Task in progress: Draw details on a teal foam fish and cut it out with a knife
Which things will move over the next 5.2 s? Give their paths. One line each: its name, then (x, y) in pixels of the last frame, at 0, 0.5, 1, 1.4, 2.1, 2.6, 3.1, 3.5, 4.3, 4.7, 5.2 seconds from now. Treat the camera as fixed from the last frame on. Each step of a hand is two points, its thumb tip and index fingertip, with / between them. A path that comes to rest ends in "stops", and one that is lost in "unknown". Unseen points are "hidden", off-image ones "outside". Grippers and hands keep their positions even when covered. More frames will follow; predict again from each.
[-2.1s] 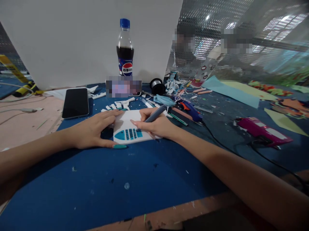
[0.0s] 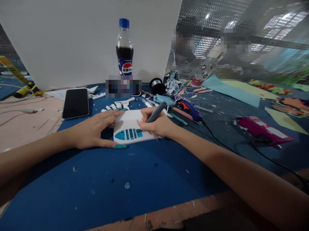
left hand: (117, 144)/(116, 128) (117, 145)/(114, 129) (117, 144)/(115, 128) (117, 145)/(115, 128) (118, 145)/(115, 128) (117, 145)/(115, 128) (117, 144)/(115, 128) (117, 144)/(115, 128) (117, 144)/(115, 128) (117, 145)/(116, 129) (117, 144)/(120, 123)
right hand: (137, 125)/(153, 121) (133, 127)/(151, 123) (138, 126)/(153, 122) (135, 127)/(151, 123) (137, 127)/(153, 123) (134, 128)/(152, 124) (133, 129)/(151, 125) (138, 128)/(153, 123) (134, 132)/(151, 126) (136, 129)/(152, 125) (135, 125)/(152, 121)

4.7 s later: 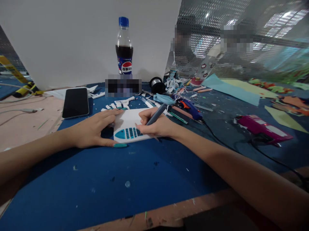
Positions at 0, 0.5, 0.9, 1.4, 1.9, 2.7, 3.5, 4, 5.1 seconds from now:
gray marker: (155, 116) (157, 113) (156, 106) (149, 110) (136, 114) (123, 124) (117, 127) (113, 101) hidden
gray marker cap: hidden hidden hidden hidden (110, 115) (108, 122) (110, 125) hidden hidden
left hand: (117, 144)/(116, 128) (117, 143)/(120, 123) (107, 115)/(110, 111) (100, 111)/(109, 108) (107, 113)/(112, 113) (99, 121)/(104, 127) (104, 124)/(106, 128) (100, 111)/(105, 107) (106, 118)/(110, 113)
right hand: (136, 128)/(152, 124) (135, 124)/(152, 120) (141, 100)/(148, 109) (148, 98)/(141, 108) (136, 109)/(140, 110) (127, 129)/(127, 123) (125, 133)/(124, 132) (155, 98)/(156, 97) (186, 121)/(180, 118)

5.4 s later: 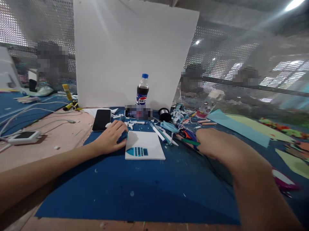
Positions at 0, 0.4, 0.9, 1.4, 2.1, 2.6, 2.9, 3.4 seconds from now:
green pen: (191, 142) (165, 118) (152, 129) (158, 130) hidden hidden hidden hidden
left hand: (126, 138)/(128, 134) (129, 140)/(134, 128) (127, 138)/(130, 131) (121, 132)/(120, 124) (118, 130)/(117, 121) (117, 130)/(117, 122) (115, 128)/(118, 122) (121, 131)/(123, 124)
right hand: (198, 145)/(202, 148) (176, 130)/(171, 129) (149, 131)/(157, 138) (158, 133)/(162, 140) (173, 141)/(170, 142) (159, 133)/(158, 129) (163, 132)/(160, 130) (158, 132)/(157, 128)

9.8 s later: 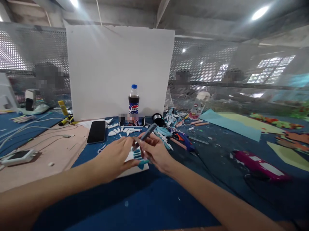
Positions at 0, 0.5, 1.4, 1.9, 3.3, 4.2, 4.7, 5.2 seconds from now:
white foam sheet with teal fish: (131, 160) (124, 150) (127, 158) (127, 163) stops
gray marker: (147, 135) (143, 161) (153, 136) (149, 140) (147, 144) (148, 145) (149, 144) (150, 144)
gray marker cap: hidden (124, 160) (117, 146) (119, 150) stops
left hand: (137, 154)/(135, 145) (124, 160)/(121, 165) (121, 148)/(117, 147) (124, 152)/(118, 151) stops
right hand: (138, 139)/(139, 139) (127, 155)/(129, 168) (157, 123)/(146, 133) (136, 137)/(147, 144) (131, 149)/(145, 149) (132, 148)/(146, 148) (134, 149)/(147, 148) (136, 149)/(149, 147)

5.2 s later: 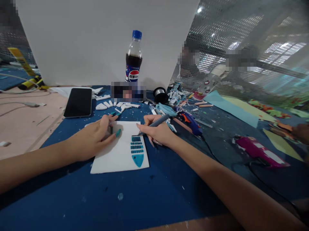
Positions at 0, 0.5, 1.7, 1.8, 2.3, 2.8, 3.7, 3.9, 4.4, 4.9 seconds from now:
gray marker: (154, 124) (156, 123) (148, 117) (148, 119) (147, 120) (147, 119) (145, 118) stops
right hand: (135, 129)/(153, 128) (141, 127)/(154, 127) (129, 121)/(144, 124) (130, 123)/(144, 125) (130, 127)/(144, 126) (129, 127)/(143, 126) (127, 124)/(143, 123) (127, 123)/(142, 123) stops

